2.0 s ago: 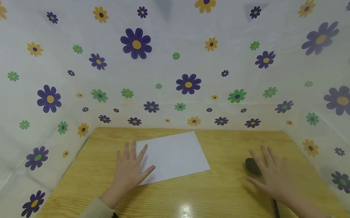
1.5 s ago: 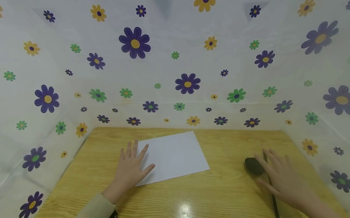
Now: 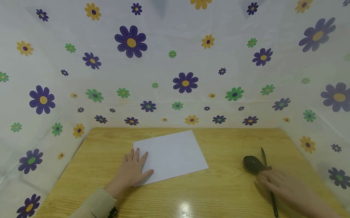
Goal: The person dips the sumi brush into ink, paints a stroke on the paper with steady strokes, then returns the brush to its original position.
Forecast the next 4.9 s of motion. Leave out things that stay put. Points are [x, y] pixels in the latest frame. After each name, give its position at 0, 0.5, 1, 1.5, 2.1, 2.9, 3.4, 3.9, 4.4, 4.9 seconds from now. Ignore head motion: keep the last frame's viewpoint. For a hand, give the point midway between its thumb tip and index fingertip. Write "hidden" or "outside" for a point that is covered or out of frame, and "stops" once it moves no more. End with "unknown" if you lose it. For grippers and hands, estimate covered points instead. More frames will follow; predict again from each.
white sheet of paper: [169, 157] [170, 157] [177, 158] [182, 159] [186, 161] [190, 163] [193, 163] stops
dark sumi brush: [270, 181] [269, 181] [268, 181] [266, 180] [270, 171] [276, 161] [286, 157] [300, 153] [298, 156] [293, 158]
right hand: [261, 180] [260, 184] [261, 184] [262, 185] [269, 176] [276, 160] [278, 152] [290, 150] [288, 155] [284, 156]

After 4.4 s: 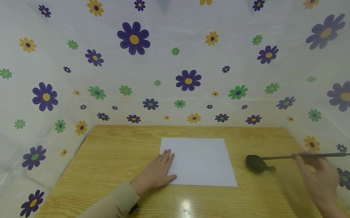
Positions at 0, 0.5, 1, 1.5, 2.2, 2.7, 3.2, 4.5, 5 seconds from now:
dark sumi brush: [302, 156] [297, 157] [298, 158] [296, 157] [303, 157] [310, 157] [306, 158] [308, 161] [314, 160]
right hand: [293, 155] [288, 156] [291, 156] [289, 156] [295, 155] [305, 155] [299, 155] [302, 157] [307, 157]

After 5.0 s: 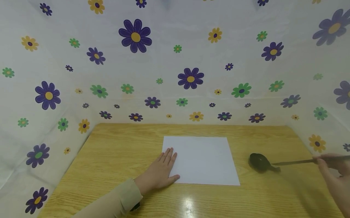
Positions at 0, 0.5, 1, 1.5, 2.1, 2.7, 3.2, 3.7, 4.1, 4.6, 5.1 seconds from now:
dark sumi brush: [319, 160] [317, 161] [324, 159] [313, 152] [288, 141] [268, 134] [250, 133] [233, 137] [225, 139] [218, 140] [213, 141]
right hand: [313, 157] [311, 158] [321, 156] [306, 150] [279, 139] [262, 133] [247, 131] [231, 135] [222, 137] [216, 138] [212, 139]

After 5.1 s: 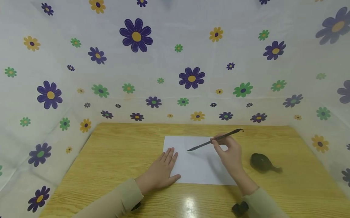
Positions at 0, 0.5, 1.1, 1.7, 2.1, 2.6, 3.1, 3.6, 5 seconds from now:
dark sumi brush: [214, 140] [212, 142] [209, 141] [210, 141] [213, 141] [222, 140] [231, 141] [236, 143] [236, 139]
right hand: [213, 138] [211, 139] [208, 140] [209, 139] [212, 138] [220, 138] [229, 139] [232, 141] [233, 137]

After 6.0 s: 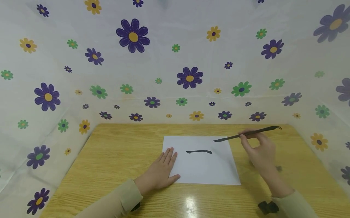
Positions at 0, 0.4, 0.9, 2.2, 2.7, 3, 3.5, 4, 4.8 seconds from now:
dark sumi brush: [246, 134] [256, 133] [268, 135] [292, 151] [280, 159] [276, 163] [270, 172] [271, 174] [272, 178]
right hand: [241, 133] [249, 133] [260, 134] [284, 146] [278, 163] unknown

